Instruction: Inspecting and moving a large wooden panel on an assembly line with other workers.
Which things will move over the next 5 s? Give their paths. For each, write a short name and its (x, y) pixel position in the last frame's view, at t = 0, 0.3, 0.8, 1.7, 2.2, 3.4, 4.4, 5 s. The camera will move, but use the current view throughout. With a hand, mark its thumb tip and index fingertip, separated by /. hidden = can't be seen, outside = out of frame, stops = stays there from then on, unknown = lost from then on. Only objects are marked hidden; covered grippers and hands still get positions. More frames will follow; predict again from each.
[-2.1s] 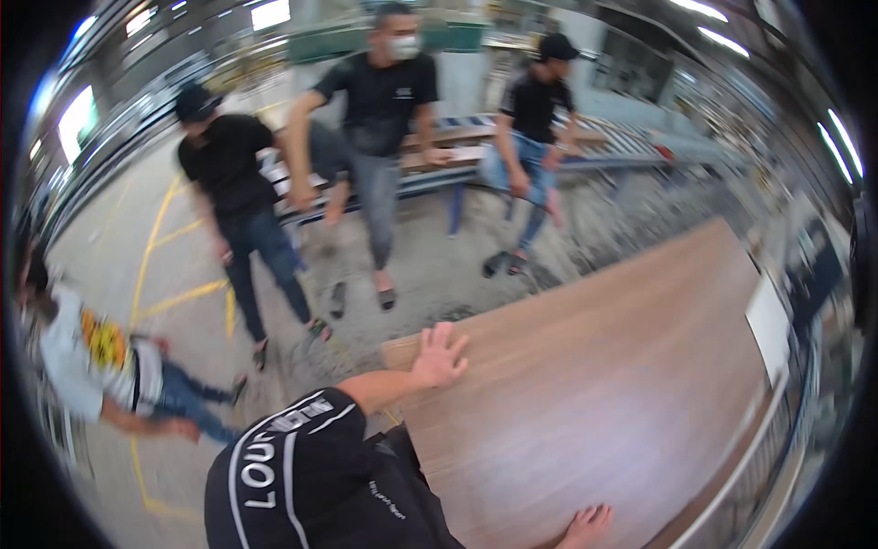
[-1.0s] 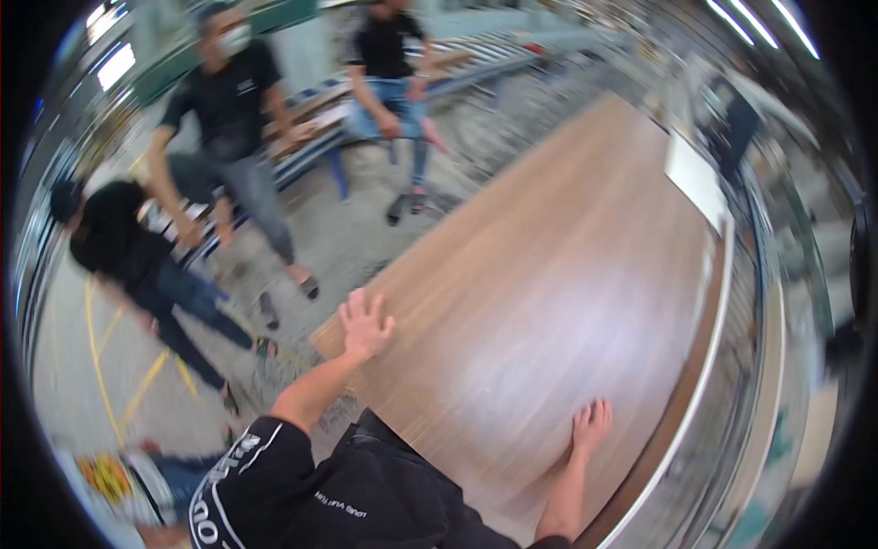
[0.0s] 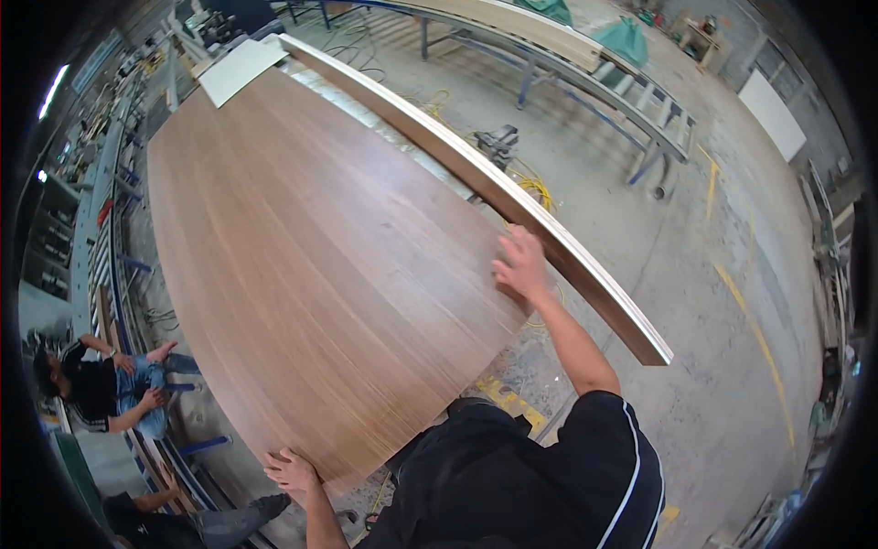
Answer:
left hand: (282, 450)/(265, 456) (278, 449)/(263, 455) (306, 461)/(284, 460) (498, 442)/(484, 436) (631, 352)/(640, 325) (640, 342)/(634, 332) (641, 329)/(635, 332) (643, 339)/(627, 344)
right hand: (498, 265)/(503, 241) (604, 299)/(619, 280) (639, 334)/(645, 316) (643, 343)/(650, 326) (628, 354)/(632, 335) (581, 436)/(579, 437) (579, 444)/(574, 446) (591, 451)/(587, 454)

